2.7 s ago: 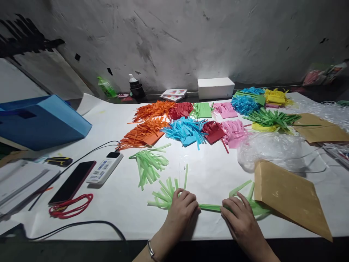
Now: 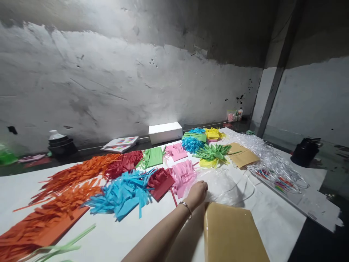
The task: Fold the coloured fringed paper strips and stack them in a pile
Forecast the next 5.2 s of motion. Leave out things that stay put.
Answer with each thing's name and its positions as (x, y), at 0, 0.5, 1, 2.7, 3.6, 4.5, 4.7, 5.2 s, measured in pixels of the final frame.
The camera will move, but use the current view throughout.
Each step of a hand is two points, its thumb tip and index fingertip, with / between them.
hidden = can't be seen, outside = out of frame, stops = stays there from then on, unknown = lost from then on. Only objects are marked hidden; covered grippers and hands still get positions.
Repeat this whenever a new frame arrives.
pale yellow fringed paper strip: (209, 163) (209, 163) (209, 163) (209, 163) (209, 163) (200, 164) (200, 163) (174, 194)
brown paper envelope: (233, 234) (233, 234) (233, 234) (233, 234) (239, 239) (257, 199) stops
crumpled clear plastic bag: (222, 186) (222, 186) (222, 186) (222, 186) (222, 186) (228, 173) (226, 176) (226, 176)
left hand: (212, 189)/(210, 186) (187, 242)/(190, 247) outside outside unknown

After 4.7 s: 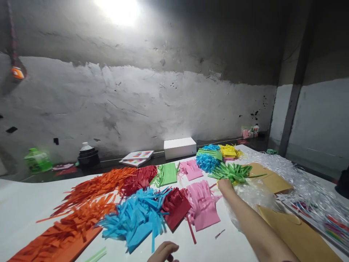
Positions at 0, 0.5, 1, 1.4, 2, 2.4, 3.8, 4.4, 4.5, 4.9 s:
pale yellow fringed paper strip: (219, 183) (190, 235) hidden hidden hidden outside outside outside outside outside
right hand: (211, 181)/(213, 177) (197, 221)/(206, 226) outside outside outside outside outside outside outside outside

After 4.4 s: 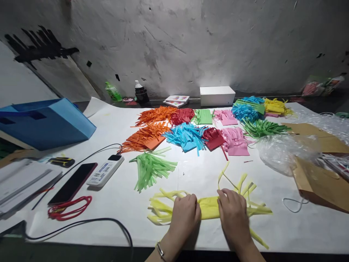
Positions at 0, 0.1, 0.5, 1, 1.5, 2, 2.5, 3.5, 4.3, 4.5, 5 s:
pale yellow fringed paper strip: (209, 207) (207, 208) (206, 211) (207, 209) (205, 213) (208, 214) (209, 227) (209, 231) (213, 228) (213, 228) (213, 225)
left hand: (195, 202)/(197, 207) (194, 201)/(196, 206) (199, 214)/(204, 220) (195, 204)/(194, 211) (201, 210)/(202, 213) (194, 211)/(195, 217) (203, 233)/(203, 232) (199, 228)/(199, 234) (197, 217)/(198, 223) (200, 215)/(201, 222) (206, 221)/(209, 226)
right hand: (220, 201)/(215, 196) (218, 210)/(211, 205) (213, 219)/(208, 219) (220, 203)/(219, 210) (209, 214)/(207, 216) (223, 213)/(221, 219) (215, 229)/(215, 234) (225, 233)/(219, 236) (228, 227)/(225, 235) (227, 228)/(221, 231) (223, 225)/(216, 231)

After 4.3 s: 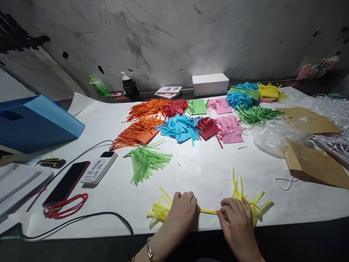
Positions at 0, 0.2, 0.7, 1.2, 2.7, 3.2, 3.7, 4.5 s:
pale yellow fringed paper strip: (208, 211) (208, 211) (209, 209) (220, 215) hidden hidden (274, 190) (240, 210)
crumpled clear plastic bag: (278, 136) (278, 136) (278, 136) (278, 136) (264, 137) (268, 138) (274, 139) (274, 139)
left hand: (194, 203)/(195, 208) (196, 201)/(197, 207) (203, 206)/(205, 210) (224, 204)/(219, 207) (253, 144)/(250, 142) (255, 139)/(256, 141) (270, 165)/(265, 171) (226, 202)/(228, 216)
right hand: (222, 209)/(220, 216) (222, 210)/(216, 213) (217, 208)/(212, 213) (227, 204)/(221, 202) unknown

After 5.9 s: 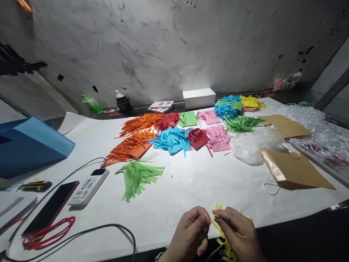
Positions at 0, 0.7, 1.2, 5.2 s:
pale yellow fringed paper strip: (222, 234) (220, 224) (219, 224) (139, 171)
left hand: (206, 214)/(207, 226) (202, 217)/(205, 230) (205, 222)/(208, 232) (187, 205)/(190, 204)
right hand: (216, 219)/(212, 216) (214, 226)/(209, 229) (214, 226)/(211, 233) (275, 236)/(268, 231)

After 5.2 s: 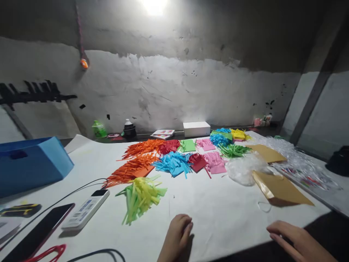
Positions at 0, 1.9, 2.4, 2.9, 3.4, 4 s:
bunch of bright yellow fringed paper: (238, 134) (239, 135) (241, 128) (212, 188) (205, 229) (208, 232)
right hand: (269, 240)/(265, 241) (234, 138)/(235, 136) (236, 112)/(236, 114) (206, 157)/(211, 166) (209, 218)/(209, 215) (226, 227)/(222, 224)

